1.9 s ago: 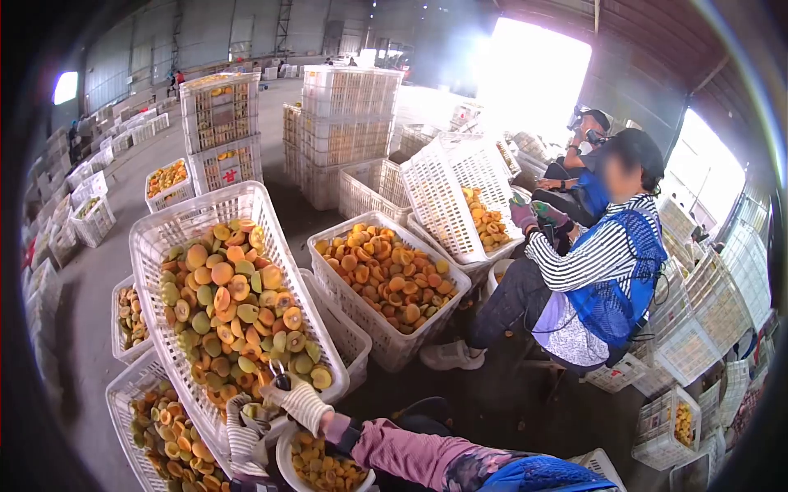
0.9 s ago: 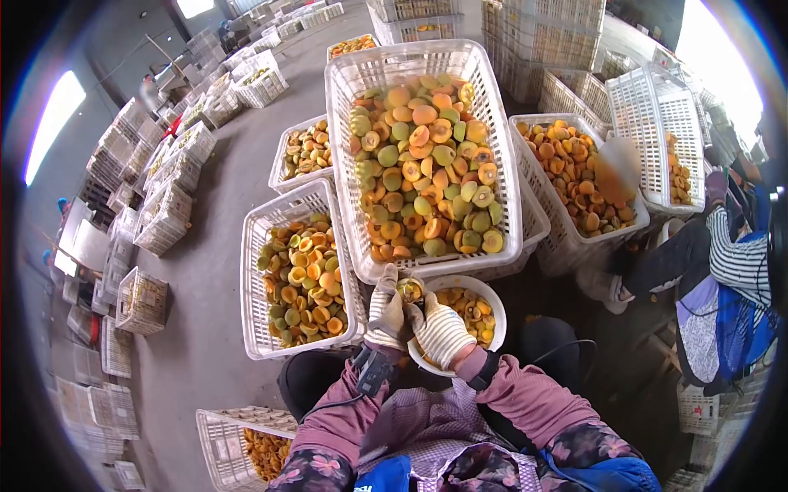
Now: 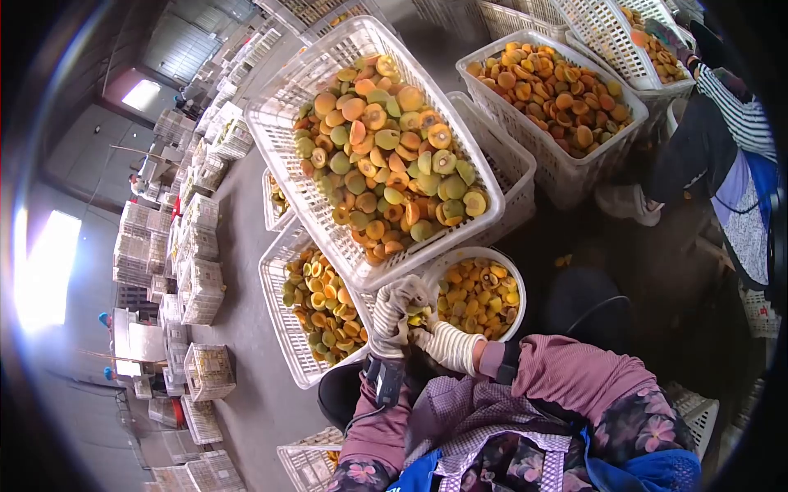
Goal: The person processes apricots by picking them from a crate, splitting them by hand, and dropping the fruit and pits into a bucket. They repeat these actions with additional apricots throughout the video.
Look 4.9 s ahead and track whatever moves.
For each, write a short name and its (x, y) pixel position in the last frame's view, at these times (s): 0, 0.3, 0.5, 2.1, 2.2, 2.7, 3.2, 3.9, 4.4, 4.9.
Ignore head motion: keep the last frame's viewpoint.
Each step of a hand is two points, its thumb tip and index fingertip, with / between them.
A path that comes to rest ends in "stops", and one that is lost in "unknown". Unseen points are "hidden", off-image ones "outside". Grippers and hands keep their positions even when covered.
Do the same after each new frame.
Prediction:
black-handled pitting knife: (429, 331) (442, 344) (452, 316) (451, 327) (456, 309) (448, 273) (438, 298) (444, 344) (453, 307) (441, 297)
yellow-green apricot half: (416, 317) (302, 276) hidden hidden hidden hidden hidden hidden hidden hidden
orange apricot half: hidden hidden hidden hidden hidden (435, 263) (426, 288) (303, 269) hidden hidden
left hand: (406, 302)/(409, 286) (359, 263)/(342, 253) (428, 233)/(415, 218) (377, 225)/(374, 210) (410, 206)/(407, 195) (427, 262)/(429, 248) (406, 276)/(430, 272) (316, 257)/(334, 240) (398, 221)/(392, 211) (412, 282)/(429, 273)
right hand: (409, 333)/(407, 330) (437, 307)/(433, 335) (455, 279)/(448, 303) (448, 292)/(446, 316) (456, 273)/(451, 297) (442, 279)/(441, 279) (435, 305)/(446, 299) (441, 312)/(437, 337) (452, 273)/(443, 293) (434, 303)/(448, 297)

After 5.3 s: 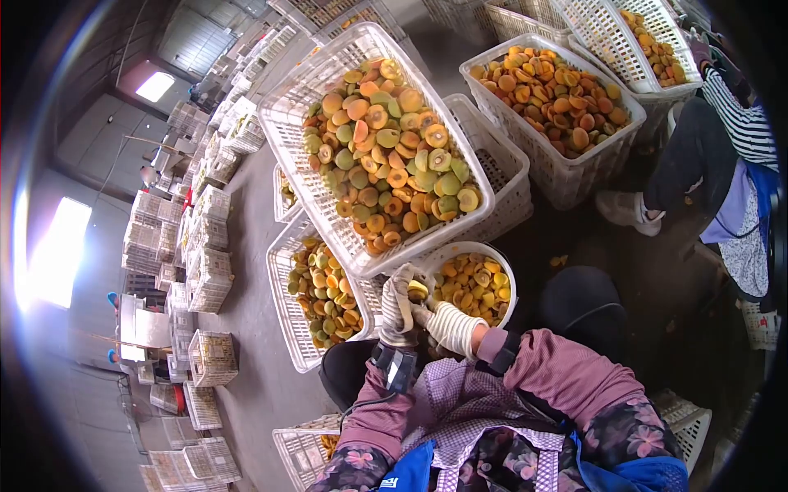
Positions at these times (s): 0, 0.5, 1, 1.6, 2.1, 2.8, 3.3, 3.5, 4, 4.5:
black-handled pitting knife: (435, 294) (445, 307) (428, 283) (432, 297) (436, 310) (441, 287) (443, 287) (441, 284) (435, 276) (427, 338)
orange apricot half: hidden hidden (415, 273) (414, 297) (348, 257) hidden hidden hidden hidden hidden
orange apricot half: hidden hidden hidden hidden hidden hidden hidden hidden (424, 258) (417, 295)
left hand: (407, 269)/(423, 277) (392, 233)/(388, 224) (414, 264)/(413, 258) (401, 276)/(424, 289) (327, 252)/(344, 249) (388, 263)/(375, 243) (336, 248)/(333, 259) (414, 225)/(402, 214) (413, 252)/(423, 241) (409, 276)/(428, 274)
right hand: (411, 305)/(417, 317) (441, 274)/(434, 297) (420, 287)/(429, 285) (414, 310)/(417, 339) (435, 280)/(431, 303) (430, 291)/(436, 286) (435, 280)/(434, 290) (436, 274)/(432, 283) (425, 277)/(434, 274) (413, 310)/(417, 332)

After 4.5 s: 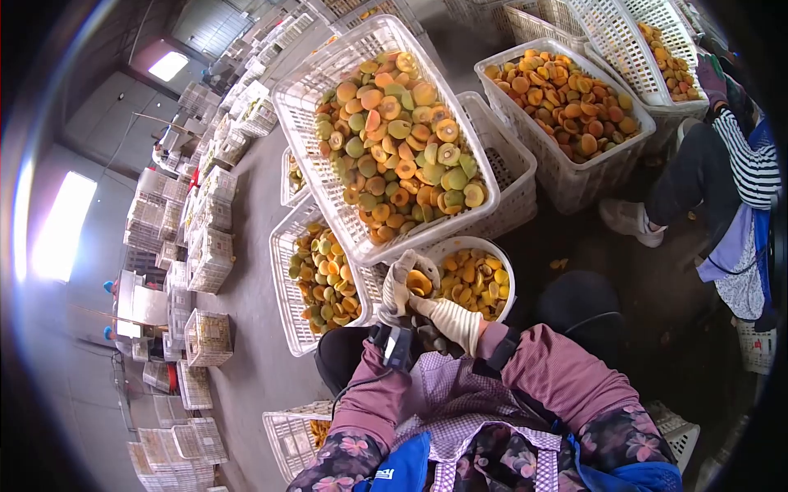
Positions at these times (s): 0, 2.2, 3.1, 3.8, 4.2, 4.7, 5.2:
black-handled pitting knife: (425, 327) (439, 300) (436, 305) (423, 234) (427, 197) (397, 248) (405, 266)
blushed orange apricot half: hidden hidden (394, 212) (394, 239) (379, 225) (386, 232) (390, 239)
left hand: (411, 264)/(430, 263) (424, 201)/(419, 188) (392, 213)/(387, 204) (408, 251)/(397, 228) (378, 228)/(379, 217) (364, 225)/(380, 217) (392, 242)/(388, 227)
right hand: (413, 298)/(414, 321) (445, 265)/(433, 287) (432, 281)/(430, 296) (407, 228)/(404, 239) (408, 209)/(424, 204) (396, 248)/(410, 239) (406, 271)/(412, 253)

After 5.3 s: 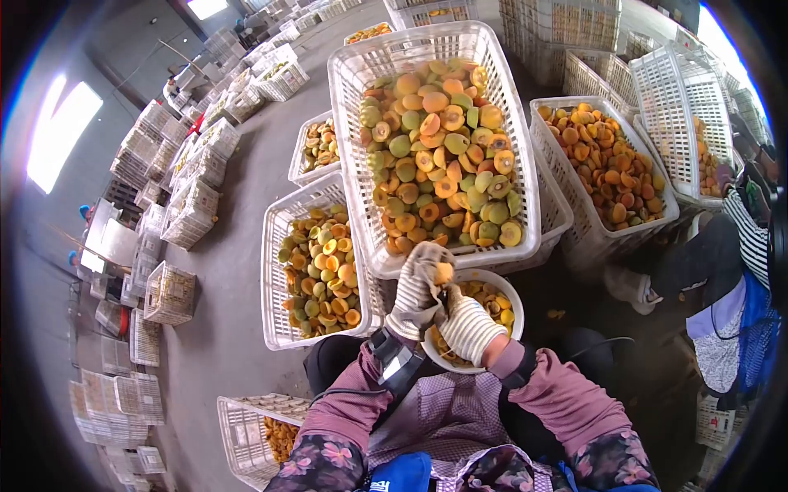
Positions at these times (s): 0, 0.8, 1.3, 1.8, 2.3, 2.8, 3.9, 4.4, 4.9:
black-handled pitting knife: (443, 295) (472, 313) (457, 282) (441, 296) (478, 328) (486, 308) (458, 307) (466, 344) (474, 320)
reddish orange apricot half: hidden (457, 235) (441, 268) (438, 275) (331, 237) hidden hidden hidden hidden
orange apricot half: hidden hidden hidden hidden hidden hidden (460, 290) (327, 246) hidden
left hand: (446, 274)/(448, 257) (450, 242)/(452, 224) (423, 264)/(439, 256) (438, 271)/(447, 269) (433, 210)/(446, 211) (473, 235)/(472, 223) (453, 274)/(463, 282) (399, 224)/(406, 213) (453, 241)/(462, 234)
right hand: (438, 307)/(444, 289) (477, 275)/(467, 285) (451, 293)/(461, 287) (436, 304)/(441, 295) (482, 297)/(472, 315) (502, 277)/(490, 290) (455, 313)/(461, 310) (471, 310)/(463, 331) (479, 278)/(472, 288)

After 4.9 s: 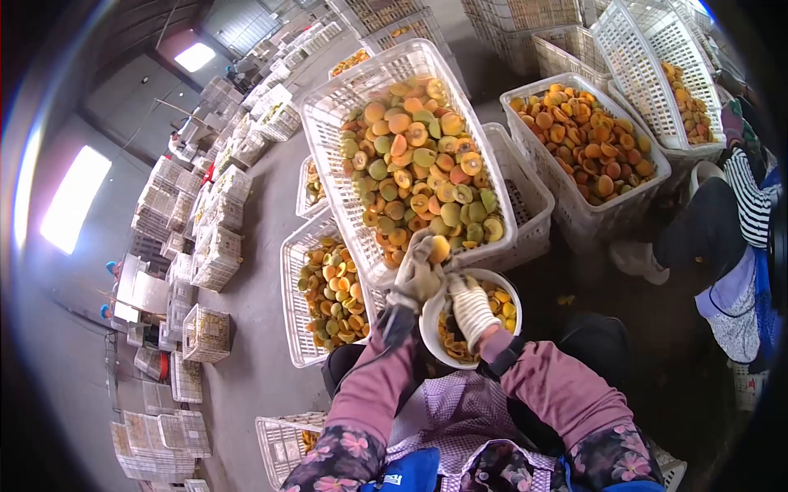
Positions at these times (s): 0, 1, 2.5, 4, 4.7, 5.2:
black-handled pitting knife: (453, 315) hidden hidden (442, 332) (440, 309) (438, 296)
yellow-orange apricot half: (437, 248) (424, 285) hidden hidden hidden hidden
yellow-green apricot half: hidden hidden hidden hidden (429, 265) (423, 287)
left hand: (429, 246)/(439, 239) (411, 275)/(416, 264) (421, 260)/(415, 244) (412, 239)/(403, 223) (421, 266)/(424, 251) (404, 272)/(425, 276)
right hand: (451, 276)/(447, 286) (429, 310)/(427, 308) (445, 290)/(442, 298) (437, 294)/(437, 310) (434, 302)/(431, 293) (431, 302)/(436, 296)

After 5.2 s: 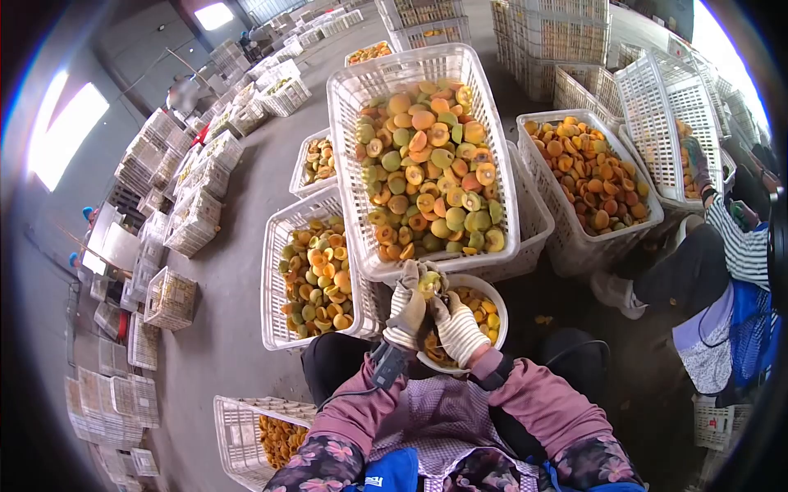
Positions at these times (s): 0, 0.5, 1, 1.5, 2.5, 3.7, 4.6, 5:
black-handled pitting knife: (441, 295) (439, 317) (437, 339) (435, 361) (454, 336) hidden (441, 335) (440, 341)
yellow-green apricot half: (430, 284) (424, 303) (392, 282) (364, 263) hidden hidden hidden hidden
yellow apricot half: hidden hidden hidden hidden (432, 261) (434, 305) hidden hidden
left hand: (414, 266)/(433, 273) (431, 299)/(426, 299) (454, 295)/(457, 286) (351, 258)/(359, 246) (420, 257)/(418, 243) (419, 286)/(430, 289) (380, 230)/(377, 219) (412, 249)/(407, 234)
right hand: (434, 300)/(437, 295) (431, 323)/(429, 319) (437, 325)/(439, 318) (430, 331)/(430, 346) (457, 300)/(447, 297) (433, 332)/(445, 320) (438, 308)/(438, 326) (438, 309)/(436, 326)

